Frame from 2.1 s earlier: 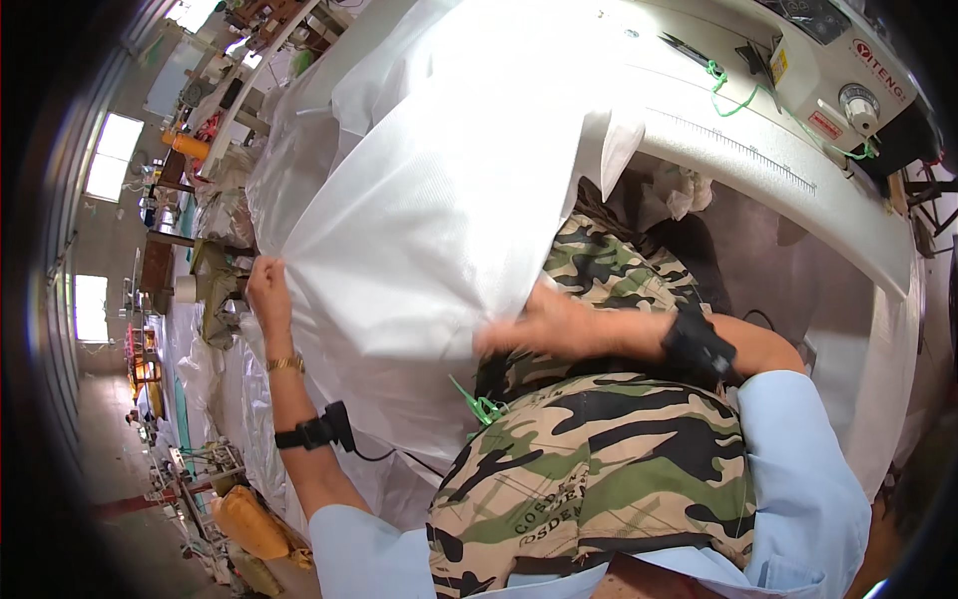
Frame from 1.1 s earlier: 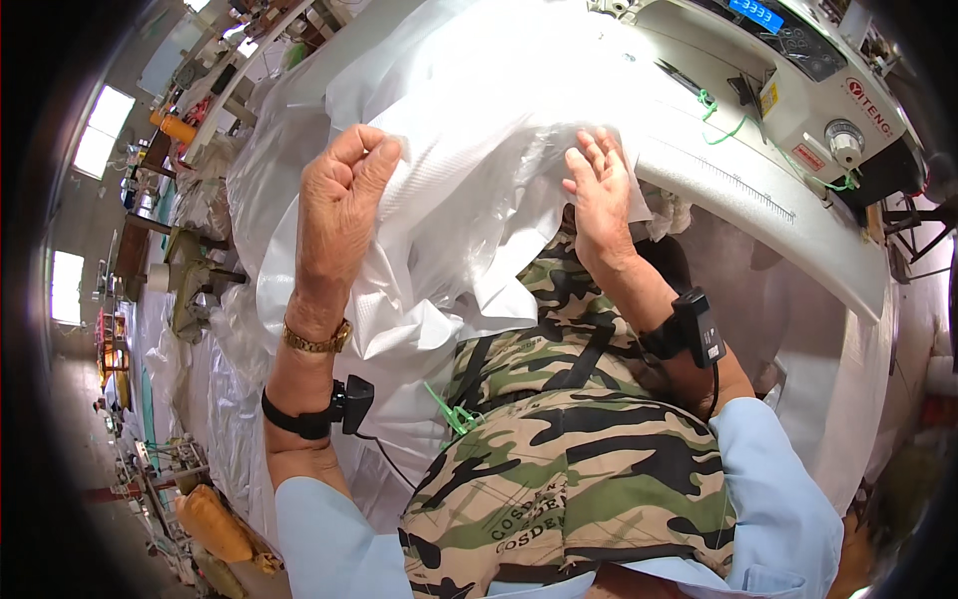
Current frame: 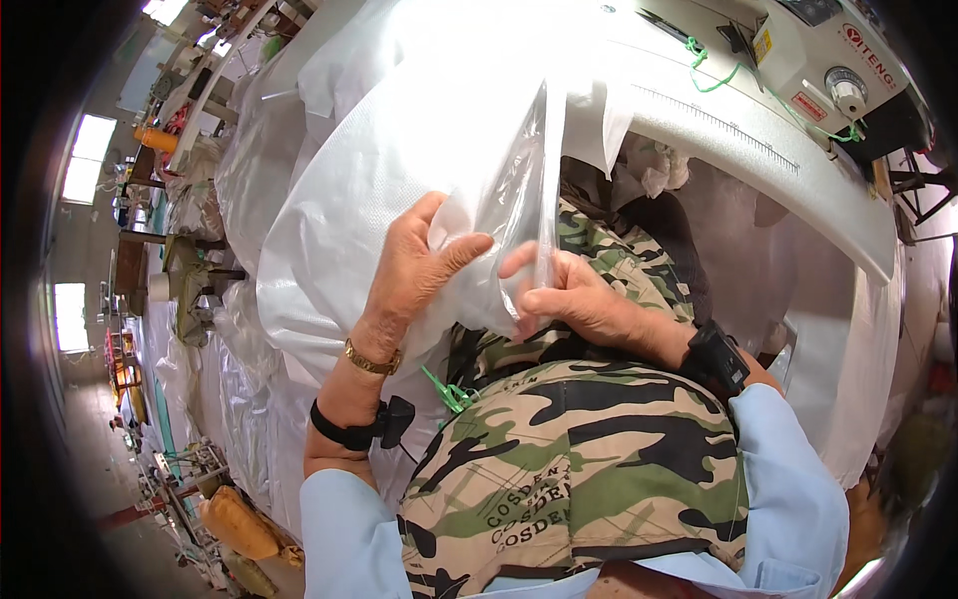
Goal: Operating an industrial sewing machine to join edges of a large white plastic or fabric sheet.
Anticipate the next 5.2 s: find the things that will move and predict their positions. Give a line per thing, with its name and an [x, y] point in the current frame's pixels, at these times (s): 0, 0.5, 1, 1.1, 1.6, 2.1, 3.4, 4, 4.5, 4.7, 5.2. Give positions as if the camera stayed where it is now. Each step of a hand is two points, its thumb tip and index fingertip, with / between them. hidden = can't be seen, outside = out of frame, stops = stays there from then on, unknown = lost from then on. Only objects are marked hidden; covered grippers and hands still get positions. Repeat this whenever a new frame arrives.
large white woven plastic sheet with clear liner: [412, 172] [409, 188] [400, 208] [397, 214] [392, 228] [385, 231] [382, 225] [393, 227] [414, 185] [413, 170] [404, 194]
left hand: [490, 233]/[480, 214] [480, 252]/[482, 226] [501, 250]/[500, 229] [510, 247]/[504, 230] [496, 258]/[481, 236] [465, 270]/[475, 264] [486, 258]/[478, 265] [490, 254]/[494, 260] [435, 223]/[442, 232] [445, 230]/[450, 212] [501, 250]/[512, 196]
right hand: [525, 296]/[505, 276] [521, 294]/[522, 301] [504, 332]/[525, 336] [503, 341]/[518, 340] [497, 364]/[527, 350] [488, 358]/[507, 342] [509, 359]/[498, 336] [479, 400]/[477, 370] [496, 241]/[513, 211] [474, 323]/[467, 311] [603, 168]/[615, 153]

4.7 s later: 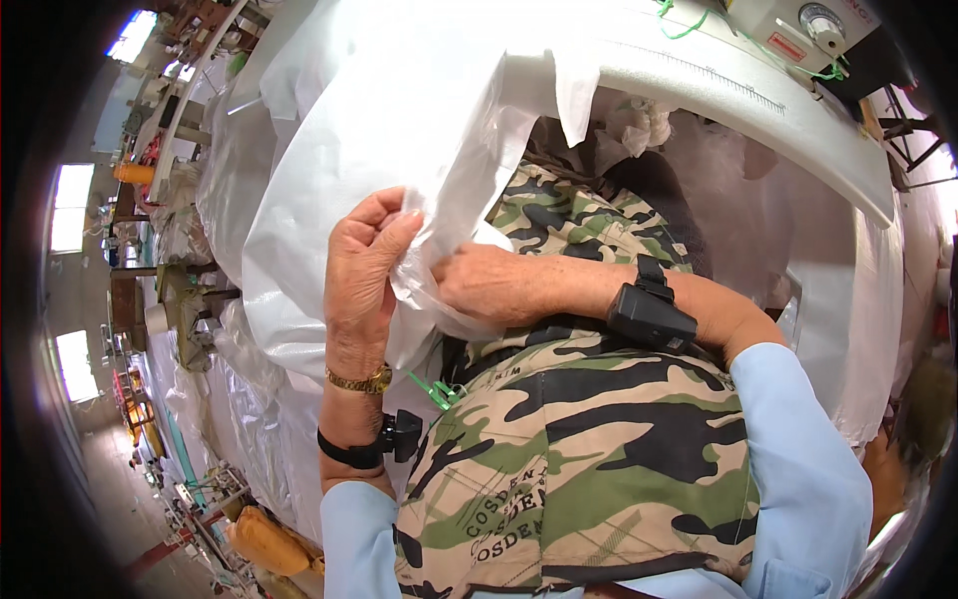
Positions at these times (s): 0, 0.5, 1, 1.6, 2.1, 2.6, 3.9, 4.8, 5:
large white woven plastic sheet with clear liner: [374, 157] [368, 183] [354, 186] [346, 183] [349, 162] [355, 58] [364, 177] [353, 168] [370, 136]
left hand: [411, 213]/[415, 193] [471, 224]/[479, 168] [490, 227]/[493, 158] [482, 109]/[493, 128] [472, 88]/[476, 101] [489, 101]/[470, 100] [502, 158]/[474, 107] [475, 122]/[477, 106] [478, 137]/[482, 118]
right hand: [460, 308]/[451, 296] [574, 128]/[583, 110] [527, 118]/[523, 107] [513, 125]/[507, 120] [514, 130]/[510, 75] [412, 188]/[401, 177] [505, 145]/[504, 132] [506, 81]/[514, 49] [509, 69]/[513, 35]

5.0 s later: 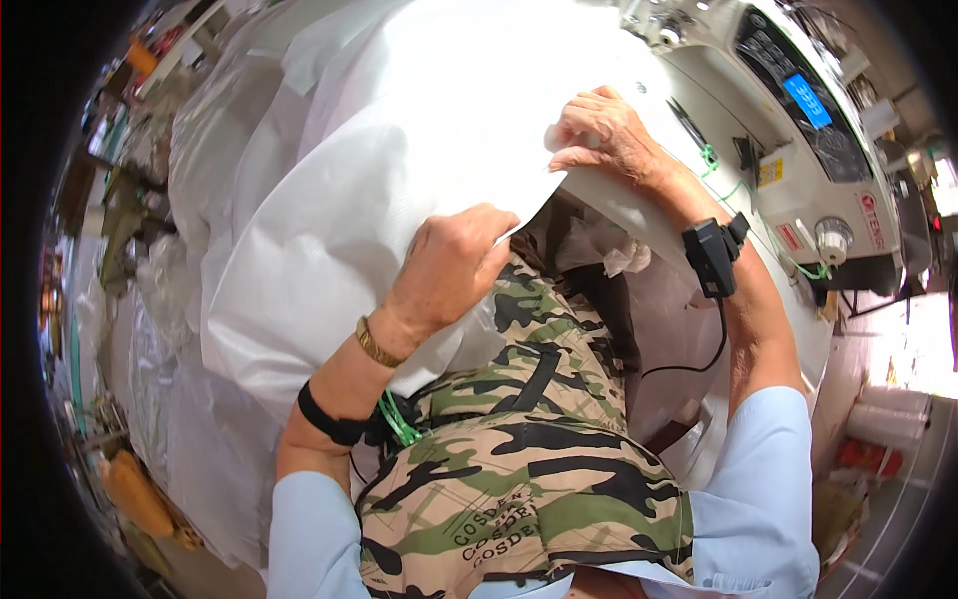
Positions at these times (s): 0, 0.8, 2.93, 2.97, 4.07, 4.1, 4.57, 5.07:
large white woven plastic sheet with clear liner: [392, 180] [477, 84] [448, 44] [445, 46] [473, 103] [466, 106] [427, 129] [447, 123]
left hand: [502, 239]/[513, 221] [523, 203]/[519, 200] [580, 86]/[577, 83] [579, 86]/[575, 83] [410, 29]/[392, 10] [410, 33]/[394, 13] [263, 109]/[259, 90] [477, 336]/[506, 299]
right hand: [551, 171]/[570, 139] [564, 143]/[594, 93] [597, 101]/[596, 89] [597, 101]/[596, 88] [611, 117]/[606, 96] [605, 112]/[595, 97] [659, 102]/[655, 100] [508, 269]/[518, 245]

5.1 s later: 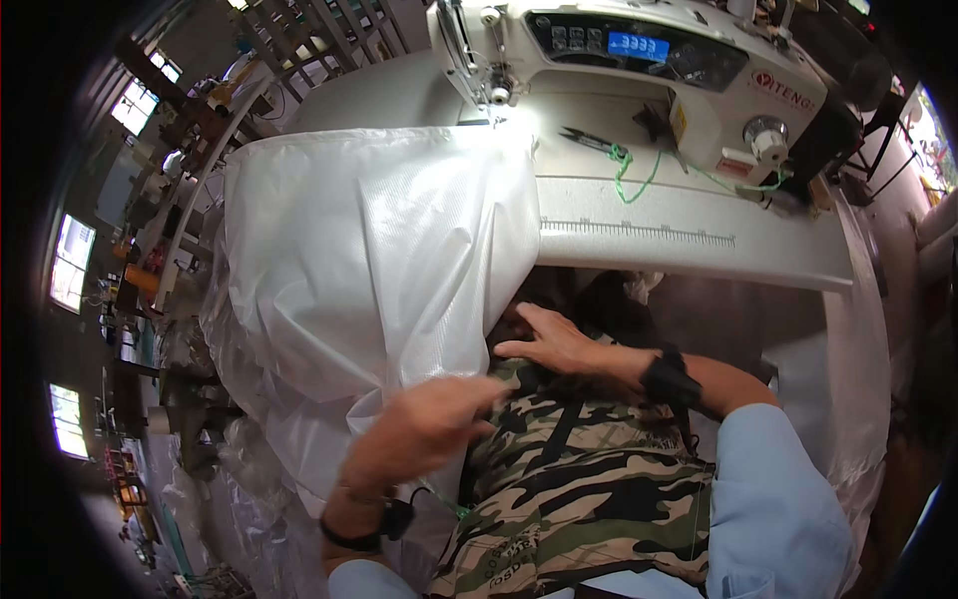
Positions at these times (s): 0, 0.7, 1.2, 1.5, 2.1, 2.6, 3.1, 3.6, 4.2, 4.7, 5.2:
large white woven plastic sheet with clear liner: [374, 277] [325, 306] [248, 295] [289, 289] [417, 313] [405, 316] [400, 307] [382, 297] [420, 295] [401, 304] [424, 305]
left hand: [472, 415]/[479, 379] [309, 504]/[296, 498] unknown
right hand: [500, 346]/[506, 320] [342, 367]/[334, 352] [420, 311]/[428, 304] [463, 392]/[484, 394] [540, 408]/[552, 416] [511, 365]/[510, 355] [439, 347]/[429, 352] [385, 376]/[367, 392] [411, 436]/[410, 424] [460, 319]/[457, 318] [471, 418]/[485, 414]

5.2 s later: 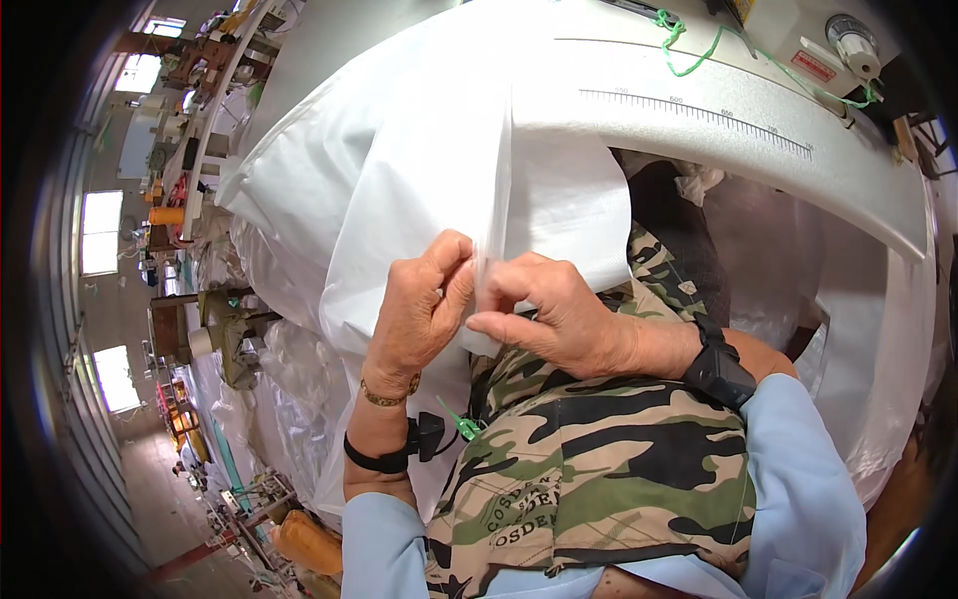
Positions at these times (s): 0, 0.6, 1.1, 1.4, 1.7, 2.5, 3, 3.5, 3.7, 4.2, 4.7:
large white woven plastic sheet with clear liner: [419, 187] [416, 191] [412, 197] [411, 200] [406, 193] [417, 185] [390, 195] [371, 132] [387, 159] [411, 170] [426, 153]
left hand: [472, 257]/[469, 261] [473, 243]/[475, 248] [465, 238]/[472, 247] [442, 238]/[455, 240] [438, 239]/[445, 241] [504, 251]/[500, 261] [509, 248]/[504, 255] [389, 227]/[388, 226] [457, 269]/[457, 270] [463, 144]/[466, 136] [448, 19]/[444, 11]
right hand: [478, 326]/[497, 320] [475, 353]/[483, 343] [495, 247]/[496, 273] [498, 246]/[502, 272] [468, 240]/[471, 253] [598, 211]/[586, 213] [513, 372]/[529, 358] [359, 303]/[350, 291] [470, 278]/[464, 262] [532, 162]/[529, 157] [527, 169]/[518, 163]

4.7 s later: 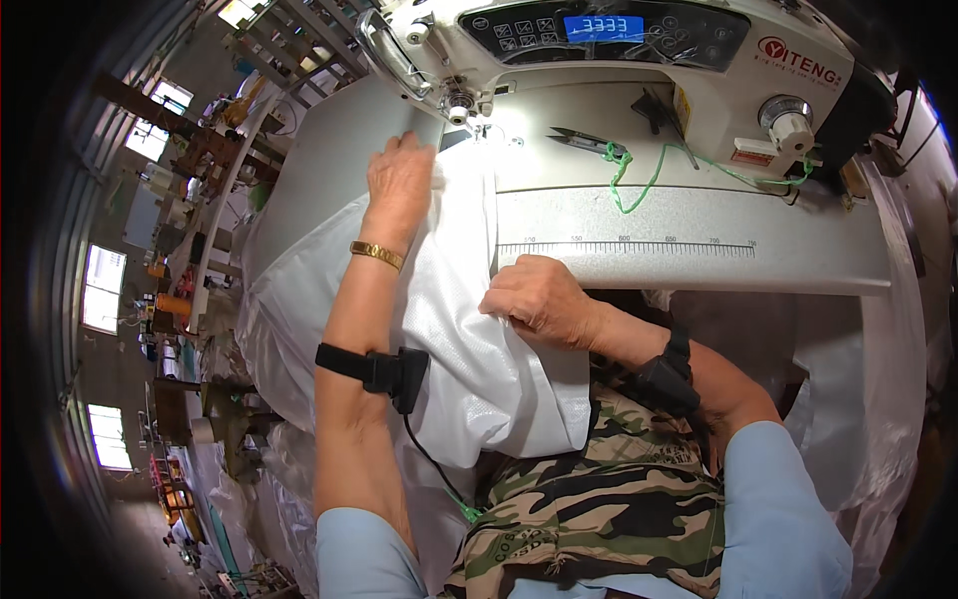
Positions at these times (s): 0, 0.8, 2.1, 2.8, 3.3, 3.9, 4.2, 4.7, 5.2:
large white woven plastic sheet with clear liner: [419, 299] [399, 302] [378, 301] [393, 314] stops
left hand: [429, 166]/[425, 158] [483, 174]/[472, 175] [479, 180]/[479, 169] [486, 192]/[492, 197] [487, 191]/[484, 165] [488, 181]/[488, 162] [486, 181]/[489, 163] [490, 172]/[492, 170] [495, 181]/[486, 173]
right hand: [505, 312]/[496, 309] [498, 321]/[491, 312] [497, 157]/[493, 148] [485, 152]/[492, 153] [489, 154]/[494, 148] [505, 166]/[494, 158] [504, 167]/[493, 158] [517, 164]/[494, 150] [510, 165]/[502, 151]

